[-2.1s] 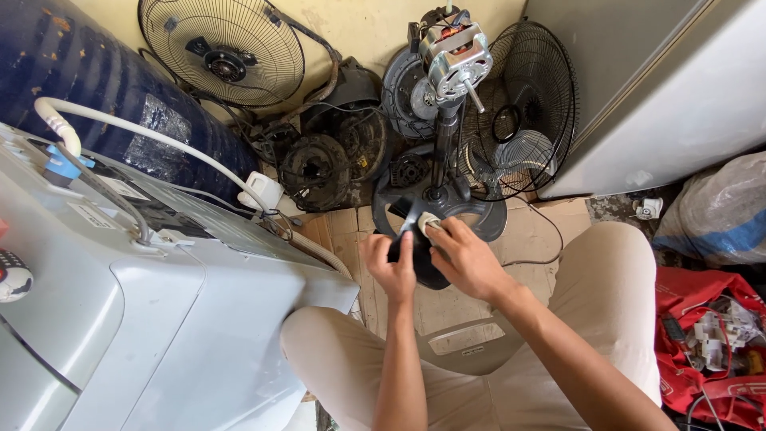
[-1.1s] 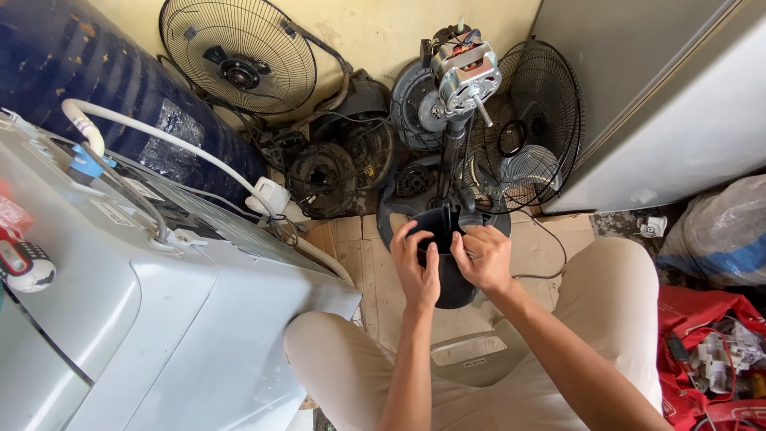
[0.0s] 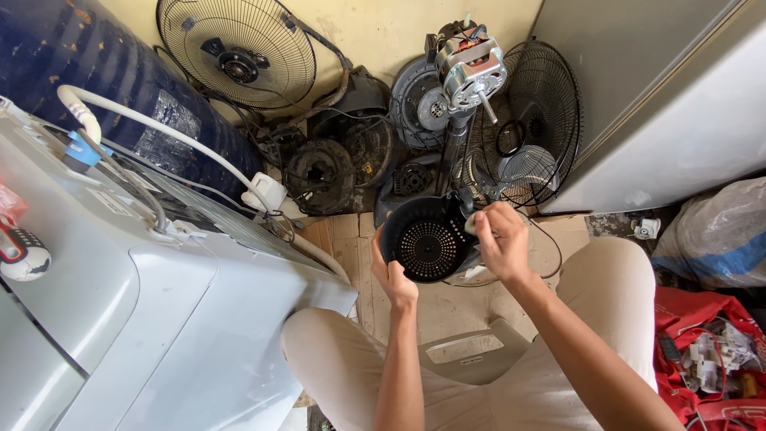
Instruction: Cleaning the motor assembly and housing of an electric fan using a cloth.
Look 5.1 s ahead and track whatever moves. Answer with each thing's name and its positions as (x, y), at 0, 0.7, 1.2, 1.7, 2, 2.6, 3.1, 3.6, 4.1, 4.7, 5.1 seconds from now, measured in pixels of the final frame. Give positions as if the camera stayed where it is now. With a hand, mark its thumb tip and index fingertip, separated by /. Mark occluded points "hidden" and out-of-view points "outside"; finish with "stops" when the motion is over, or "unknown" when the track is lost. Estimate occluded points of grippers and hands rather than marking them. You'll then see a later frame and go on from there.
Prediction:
black plastic fan motor housing: (429, 239) (431, 234) (433, 246) (422, 242) (434, 258) (425, 242) (420, 240) (422, 243) (419, 240) (422, 247) (421, 250)
off-white cleaning cloth: (474, 227) (483, 248) (496, 277) (468, 240) (434, 259) (434, 243) (429, 231) (429, 235) (435, 224) (438, 231) (452, 218)
left hand: (404, 264)/(387, 219) (375, 246)/(366, 219) (372, 243)/(391, 235) (370, 237)/(387, 225) (378, 243)/(399, 226) (371, 248)/(386, 237) (365, 251)/(382, 237) (368, 252)/(385, 239) (366, 248)/(386, 242) (366, 255)/(384, 243) (371, 256)/(387, 222)
right hand: (481, 213)/(480, 231) (471, 226)/(472, 211) (474, 238)/(474, 226) (464, 231)/(448, 213) (429, 236)/(418, 223) (431, 238)/(440, 218) (432, 235)/(441, 203) (427, 235)/(434, 208) (443, 229)/(447, 189) (442, 234)/(446, 198) (457, 234)/(454, 190)

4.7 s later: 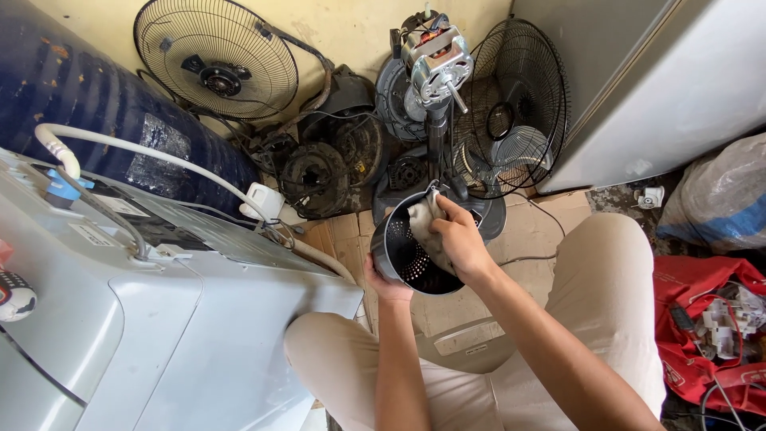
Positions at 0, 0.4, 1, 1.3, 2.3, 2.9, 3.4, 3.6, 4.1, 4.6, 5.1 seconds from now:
black plastic fan motor housing: (419, 243) (416, 247) (416, 246) (412, 240) (412, 234) (416, 235) (417, 235) (419, 239) (409, 215) (399, 222) (383, 236)
off-white cleaning cloth: (427, 227) (439, 214) (429, 235) (426, 217) (429, 210) (429, 207) (439, 191) (452, 201) (462, 236) (444, 261) (438, 267)
left hand: (364, 255)/(381, 242) (365, 258)/(379, 222) (361, 260)/(378, 239) (358, 253)/(377, 240) (362, 251)/(378, 235) (358, 243)/(377, 238) (357, 239)/(377, 237) (362, 234)/(386, 232) (355, 249)/(383, 223) (345, 251)/(369, 224) (350, 256)/(375, 219)
right hand: (431, 231)/(433, 194) (445, 229)/(438, 186) (425, 228)/(427, 198) (432, 232)/(432, 196) (439, 213)/(428, 191) (442, 213)/(442, 217) (444, 197)/(445, 196) (438, 206)/(433, 161) (441, 210)/(459, 207) (440, 218)/(453, 216) (439, 246)/(446, 234)

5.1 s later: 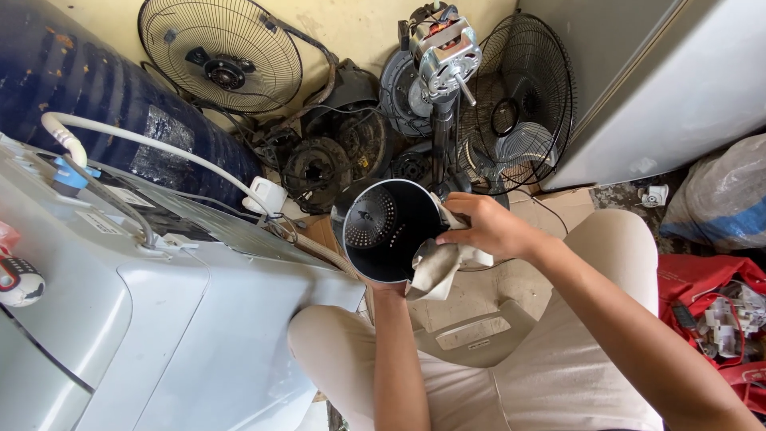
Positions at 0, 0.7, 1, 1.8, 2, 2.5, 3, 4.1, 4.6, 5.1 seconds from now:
black plastic fan motor housing: (388, 230) (382, 231) (375, 223) (399, 194) (382, 203) (393, 200) (385, 199) (406, 201) (383, 205) (391, 209)
off-white cleaning cloth: (443, 260) (399, 247) (389, 256) (401, 241) (398, 246) (429, 242) (425, 230) (443, 251) (468, 217) (435, 175)
left hand: (354, 249)/(379, 214) (350, 251)/(372, 222) (341, 252)/(363, 223) (333, 261)/(354, 233) (334, 261)/(355, 233) (347, 239)/(373, 208) (359, 231)/(379, 209) (353, 231)/(394, 211) (337, 243)/(356, 219) (366, 242)/(370, 223)
right hand: (444, 239)/(451, 227) (408, 267)/(400, 254) (408, 302)/(390, 256) (418, 255)/(401, 244) (415, 258)/(399, 249) (383, 263)/(385, 253) (386, 259)/(389, 256) (440, 221)/(439, 214) (490, 197)/(486, 212) (430, 194)/(414, 174)

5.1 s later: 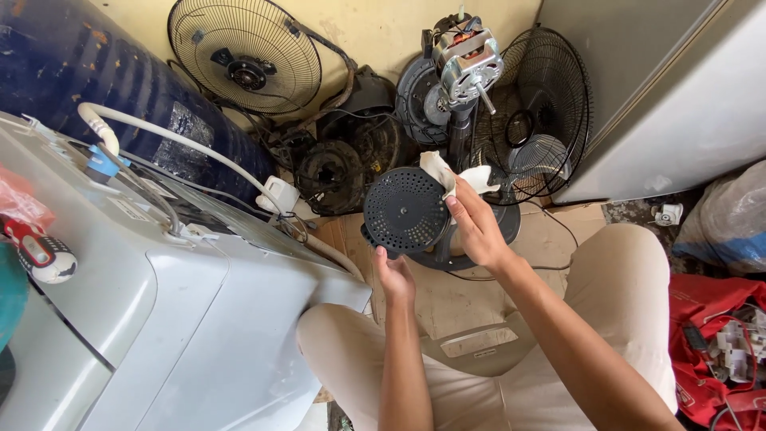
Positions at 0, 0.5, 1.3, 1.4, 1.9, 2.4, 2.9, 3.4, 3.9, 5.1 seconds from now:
black plastic fan motor housing: (406, 211) (412, 221) (432, 218) (422, 220) (424, 222) (430, 224) (431, 227) (423, 223) (420, 208) (426, 222)
off-white cleaning cloth: (455, 177) (472, 193) (450, 212) (463, 205) (459, 216) (442, 215) (448, 207) (464, 220) (440, 205) (465, 213)
left hand: (379, 241)/(384, 224) (406, 244)/(396, 241) (422, 245)/(410, 230) (440, 250)/(423, 239) (469, 248)/(427, 249) (458, 251)/(436, 252) (467, 257)/(432, 251) (440, 241)/(401, 226) (397, 228)/(395, 222) (413, 241)/(401, 241)
right hand: (449, 196)/(433, 175) (436, 225)/(425, 206) (408, 233)/(395, 216) (414, 223)/(409, 210) (455, 198)/(458, 193) (428, 237)/(421, 228) (423, 219)/(413, 207) (451, 177)/(442, 198) (414, 217)/(444, 172) (461, 210)/(452, 185)

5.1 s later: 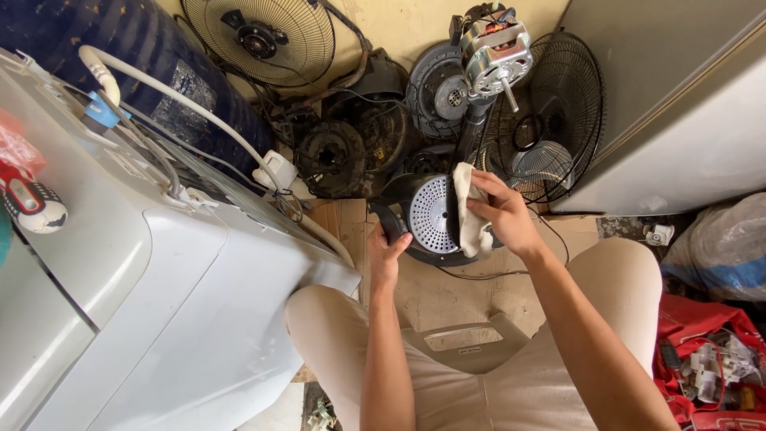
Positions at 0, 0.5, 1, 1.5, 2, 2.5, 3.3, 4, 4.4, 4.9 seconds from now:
black plastic fan motor housing: (429, 215) (433, 228) (419, 207) (437, 215) (420, 210) (405, 212) (412, 216) (426, 207) (444, 219) (431, 207)
off-white cleaning cloth: (470, 210) (465, 230) (496, 202) (450, 185) (438, 187) (423, 185) (438, 193) (537, 163) (420, 169) (474, 202)
left hand: (413, 233)/(401, 232) (412, 239)/(405, 232) (395, 227)/(388, 228) (417, 228)/(412, 225) (389, 223)/(392, 213) (368, 228)/(376, 217) (385, 234)/(385, 223) (397, 229)/(392, 218) (413, 225)/(413, 210) (402, 228)/(400, 211)
right hand: (467, 207)/(461, 180) (453, 196)/(445, 193) (509, 186)/(511, 170) (470, 214)/(458, 175) (475, 201)/(477, 159) (479, 204)/(471, 201) (463, 202)/(468, 214) (543, 143)/(549, 138) (454, 189)/(424, 154) (481, 202)/(482, 198)

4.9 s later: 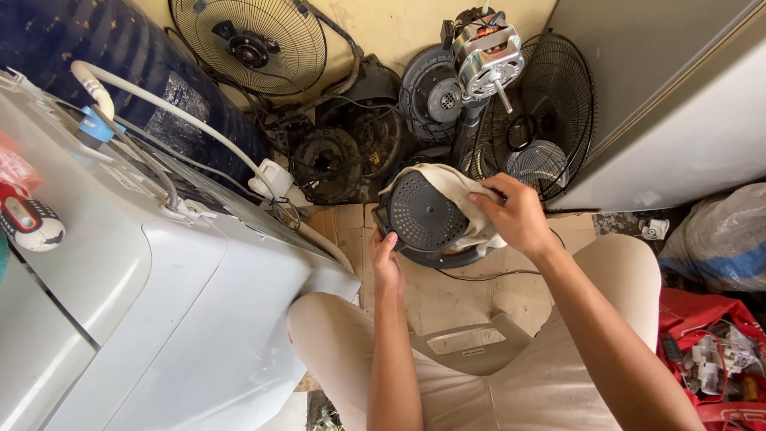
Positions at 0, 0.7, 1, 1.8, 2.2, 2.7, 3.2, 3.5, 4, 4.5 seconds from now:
black plastic fan motor housing: (425, 212) (421, 215) (417, 216) (423, 216) (404, 222) (425, 218) (458, 208) (483, 184) (515, 180) (513, 166)
off-white cleaning cloth: (467, 206) (440, 215) (447, 231) (451, 228) (456, 241) (472, 248) (503, 269) (512, 236) (537, 239) (541, 190)
left hand: (396, 234)/(394, 217) (398, 237)/(393, 231) (404, 242)/(393, 234) (422, 242)/(405, 226) (364, 248)/(366, 234) (375, 243)/(402, 232) (413, 231)/(435, 235) (419, 231)/(436, 234) (414, 203)/(422, 202) (427, 202)/(431, 200)
right hand: (474, 205)/(474, 201) (433, 225)/(423, 217) (448, 194)/(442, 187) (421, 236)/(410, 227) (455, 194)/(449, 192) (490, 213)/(469, 220) (489, 227)/(486, 228) (498, 203)/(496, 204) (515, 192)/(517, 196) (498, 187)/(502, 181)

